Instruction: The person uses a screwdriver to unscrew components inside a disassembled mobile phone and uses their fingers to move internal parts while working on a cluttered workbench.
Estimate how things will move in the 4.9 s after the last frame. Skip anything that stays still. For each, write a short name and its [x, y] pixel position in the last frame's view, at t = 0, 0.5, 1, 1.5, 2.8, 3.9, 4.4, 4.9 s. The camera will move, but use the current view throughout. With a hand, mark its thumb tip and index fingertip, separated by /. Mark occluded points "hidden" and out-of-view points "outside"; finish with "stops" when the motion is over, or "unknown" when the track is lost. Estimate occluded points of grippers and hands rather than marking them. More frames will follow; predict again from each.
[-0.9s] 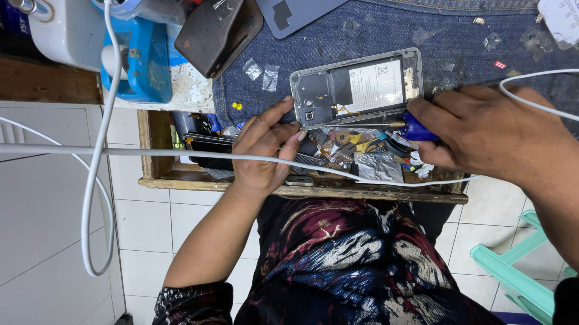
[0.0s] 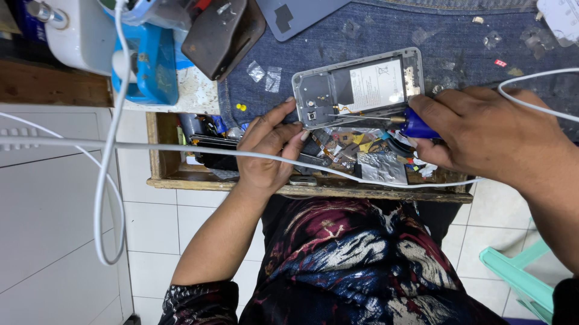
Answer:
blue-handled screwdriver: [412, 121] [385, 102] [386, 109] [389, 111] [437, 197] [413, 209] [437, 169] [409, 112]
left hand: [306, 133]/[297, 131] [301, 133]/[294, 128] [302, 135]/[293, 132] [301, 135]/[294, 130] [326, 191]/[333, 182] [328, 228]/[322, 209] [292, 171]/[291, 164] [288, 143]/[293, 145]
right hand: [417, 142]/[423, 96] [386, 127]/[394, 81] [390, 135]/[394, 84] [394, 136]/[394, 84] [441, 224]/[428, 180] [419, 238]/[407, 190] [437, 196]/[438, 147] [408, 132]/[413, 91]

